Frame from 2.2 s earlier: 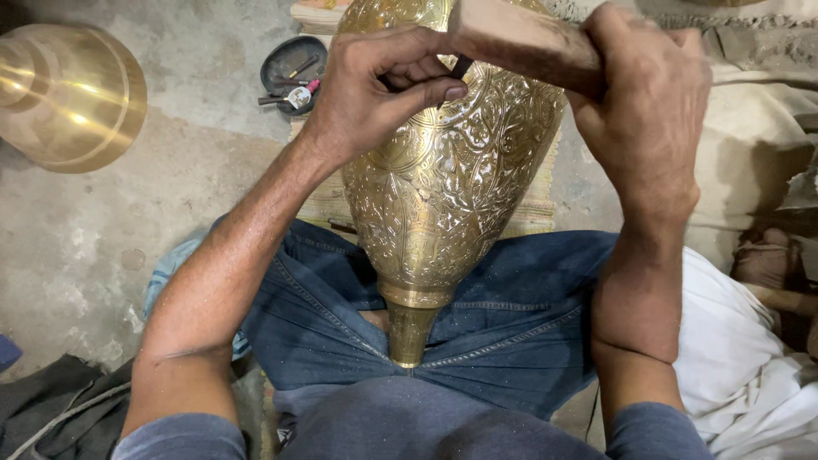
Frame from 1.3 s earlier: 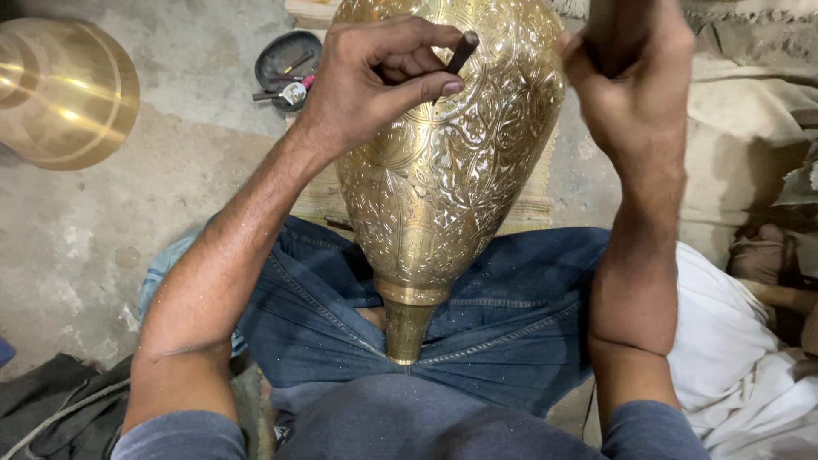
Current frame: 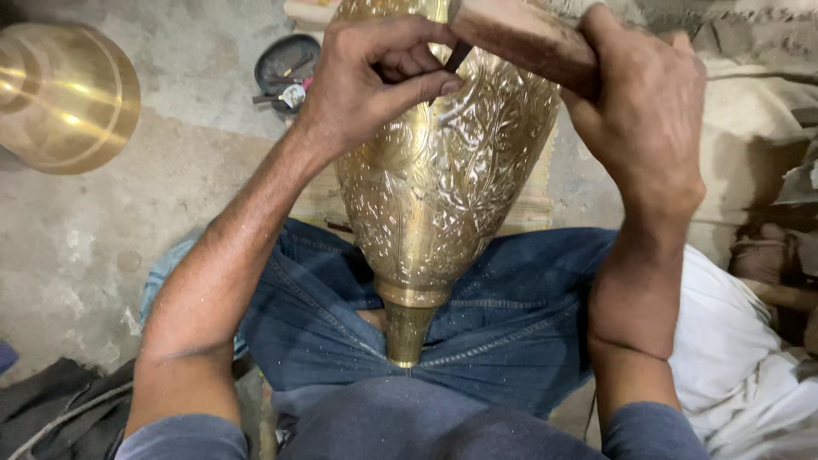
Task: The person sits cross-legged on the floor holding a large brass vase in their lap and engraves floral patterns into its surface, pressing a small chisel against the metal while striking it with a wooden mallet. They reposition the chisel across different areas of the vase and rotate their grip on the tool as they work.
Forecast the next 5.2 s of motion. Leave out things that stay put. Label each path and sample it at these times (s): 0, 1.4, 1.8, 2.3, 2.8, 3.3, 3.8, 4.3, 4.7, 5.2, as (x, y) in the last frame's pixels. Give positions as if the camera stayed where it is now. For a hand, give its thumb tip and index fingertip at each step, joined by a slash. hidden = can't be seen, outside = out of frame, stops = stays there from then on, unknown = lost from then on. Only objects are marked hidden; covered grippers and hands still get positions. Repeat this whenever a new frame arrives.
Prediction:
small dark metal chisel: (455, 60) (453, 63) (355, 27) (376, 83) (374, 87) (383, 82) (377, 62) (376, 69) (399, 95) (385, 114)
wooden mallet: (534, 41) (533, 34) (569, 20) (516, 21) (512, 19) (526, 23) (522, 17) (520, 18) (545, 39) (535, 55)
large engraved brass vase: (432, 156) (432, 156) (435, 147) (432, 149) (433, 146) (436, 139) (434, 134) (431, 134) (434, 137) (431, 144)
left hand: (450, 77)/(456, 34) (446, 86)/(451, 50) (368, 42)/(351, 4) (383, 89)/(359, 58) (385, 95)/(362, 64) (396, 98)/(373, 72) (391, 73)/(367, 49) (395, 83)/(372, 59) (413, 107)/(395, 80) (397, 120)/(379, 94)
right hand: (582, 56)/(597, 39) (572, 58)/(588, 9) (531, 52)/outside (488, 76)/(529, 38) (488, 73)/(528, 33) (490, 77)/(516, 16) (479, 60)/(511, 0) (481, 71)/(519, 14) (497, 85)/(541, 28) (495, 92)/(542, 65)

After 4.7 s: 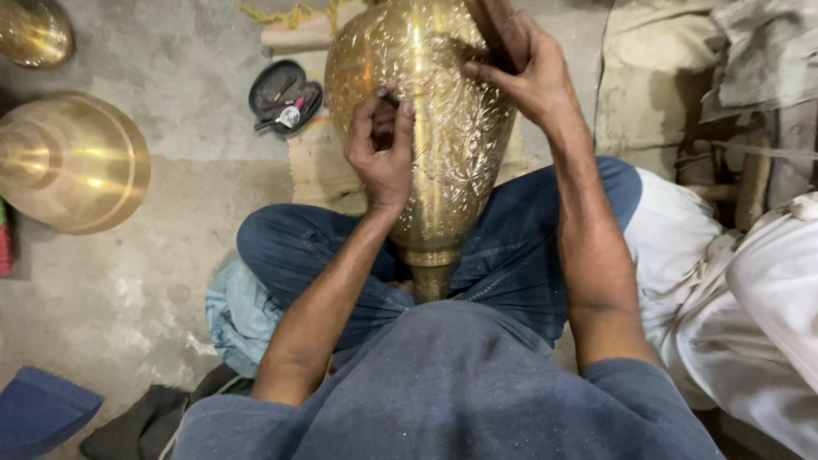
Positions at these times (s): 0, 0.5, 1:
small dark metal chisel: (392, 101) (381, 118) (416, 74)
wooden mallet: (498, 28) (493, 43) (490, 51)
left hand: (405, 109)/(386, 89) (392, 120)/(373, 102) (424, 87)/(410, 67)
right hand: (467, 73)/(492, 18) (466, 80)/(500, 50) (462, 88)/(495, 55)

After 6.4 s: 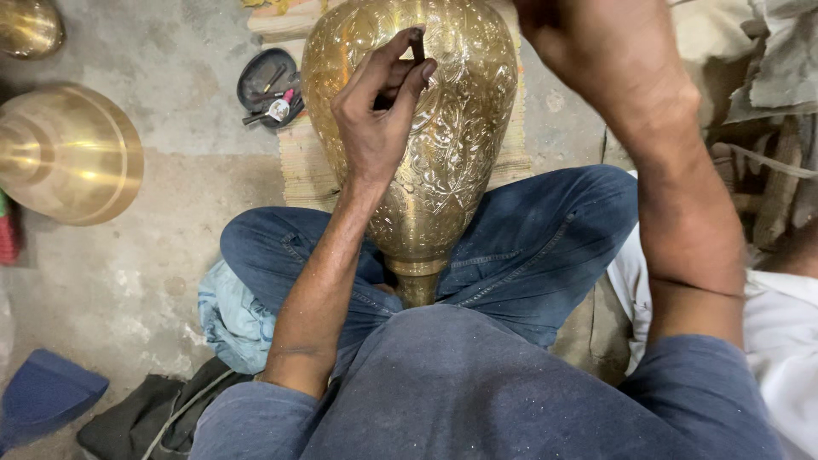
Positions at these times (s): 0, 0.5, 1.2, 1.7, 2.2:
wooden mallet: (537, 13) (543, 14) (560, 9) (552, 14) (561, 17)
right hand: (552, 18)/(554, 6) (546, 27)/(558, 10) (564, 11)/(565, 7) (551, 33)/(539, 27) (548, 31)/(533, 21)

